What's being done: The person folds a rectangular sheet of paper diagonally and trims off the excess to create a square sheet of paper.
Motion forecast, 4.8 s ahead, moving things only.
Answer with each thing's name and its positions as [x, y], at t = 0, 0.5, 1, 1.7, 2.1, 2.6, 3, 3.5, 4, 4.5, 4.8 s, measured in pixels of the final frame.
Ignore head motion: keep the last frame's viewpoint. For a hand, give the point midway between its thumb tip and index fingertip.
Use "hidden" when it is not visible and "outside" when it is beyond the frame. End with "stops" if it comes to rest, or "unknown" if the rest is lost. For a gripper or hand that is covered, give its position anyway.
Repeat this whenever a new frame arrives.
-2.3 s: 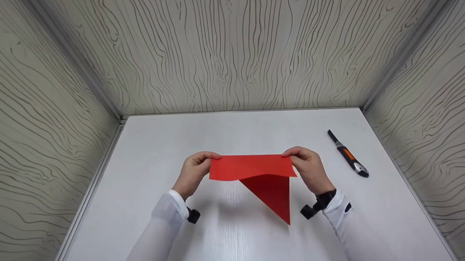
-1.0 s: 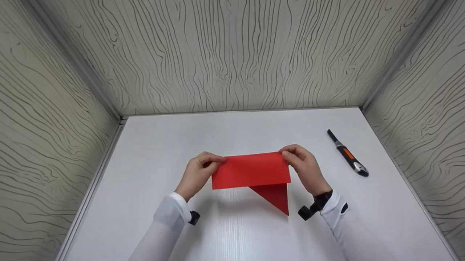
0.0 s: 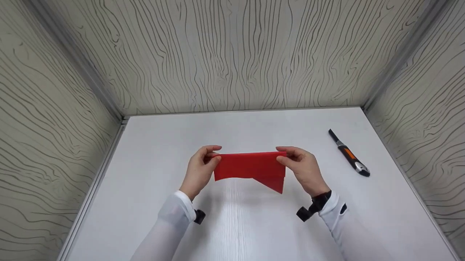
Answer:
folded red paper sheet: [253, 167] [254, 170] [251, 175] [251, 176] [249, 178] [247, 181] [247, 183] [246, 186] [249, 181] stops
left hand: [226, 159] [231, 166] [251, 172] [251, 173] [250, 174] [257, 171] [263, 171] [262, 173] [259, 173] stops
right hand: [283, 158] [281, 162] [272, 166] [270, 165] [273, 166] [269, 167] [266, 168] [264, 169] [268, 166] [265, 168] [265, 168]

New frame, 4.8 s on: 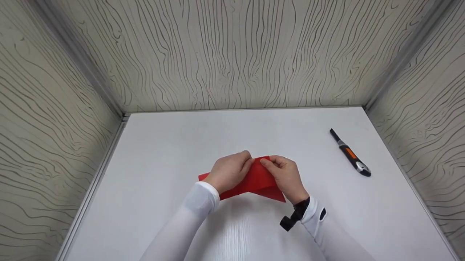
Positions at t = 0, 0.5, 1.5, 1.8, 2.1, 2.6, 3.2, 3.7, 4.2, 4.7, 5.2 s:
folded red paper sheet: [250, 180] [250, 178] [251, 174] [251, 175] [251, 175] [251, 175] [254, 172] [255, 172] [255, 172] [257, 171] [260, 171]
left hand: [258, 171] [257, 171] [254, 173] [253, 174] [252, 175] [250, 175] [247, 175] [246, 174] [245, 177] [242, 178] [239, 179]
right hand: [266, 167] [267, 166] [272, 164] [273, 164] [273, 164] [275, 163] [277, 163] [279, 161] [280, 161] [285, 160] [290, 159]

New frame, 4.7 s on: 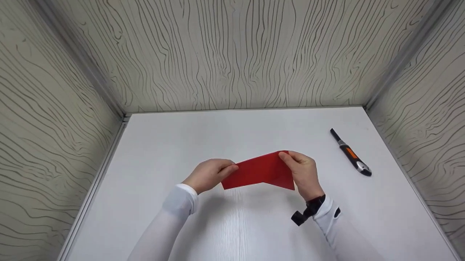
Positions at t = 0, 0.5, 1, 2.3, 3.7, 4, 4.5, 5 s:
folded red paper sheet: [258, 171] [261, 171] [260, 171] [248, 178] stops
left hand: [243, 177] [239, 179] [238, 179] [261, 169] [264, 171] [264, 171] [261, 172] [261, 175]
right hand: [285, 159] [290, 159] [291, 159] [266, 167] [267, 171] stops

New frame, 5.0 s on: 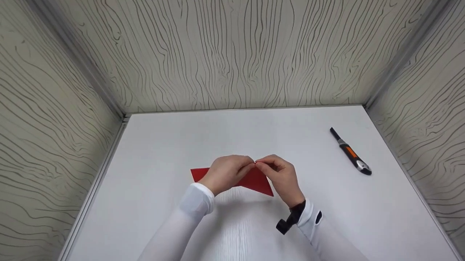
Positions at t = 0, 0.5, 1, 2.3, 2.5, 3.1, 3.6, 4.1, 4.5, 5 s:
folded red paper sheet: [246, 180] [247, 181] [248, 180] [251, 177] [252, 174] [252, 171] [253, 169] [257, 168] [260, 167] [261, 167]
left hand: [260, 174] [260, 175] [257, 177] [252, 179] [249, 179] [247, 177] [244, 178] [241, 179] [239, 178] [237, 178]
right hand: [263, 170] [265, 169] [268, 167] [277, 166] [280, 165] [282, 164] [285, 163] [288, 160] [292, 158] [295, 158]

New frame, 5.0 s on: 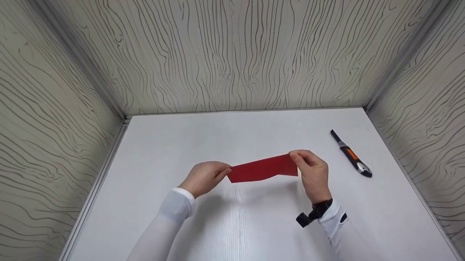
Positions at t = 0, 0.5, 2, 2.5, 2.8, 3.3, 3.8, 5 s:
folded red paper sheet: [262, 169] [261, 170] [253, 187] [251, 193] [250, 194] [250, 193] [245, 192] [245, 192]
left hand: [237, 179] [236, 180] [249, 192] [260, 208] [258, 208] [258, 211] [253, 207] [252, 207]
right hand: [296, 160] [297, 160] [278, 177] [272, 190] [267, 198] [267, 199] [270, 196] [349, 167]

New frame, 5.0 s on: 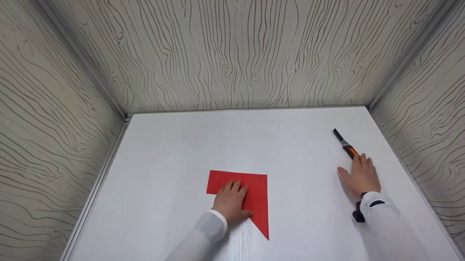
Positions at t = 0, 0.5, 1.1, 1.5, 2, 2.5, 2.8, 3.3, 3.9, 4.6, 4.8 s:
black and orange utility knife: [354, 153] [348, 155] [318, 158] [298, 167] [297, 176] [302, 184] [301, 183] [299, 181] [297, 181] [290, 185] [288, 188]
right hand: [352, 167] [350, 171] [323, 176] [306, 187] [305, 196] [308, 203] [307, 189] [304, 191] [300, 188] [293, 193] [291, 195]

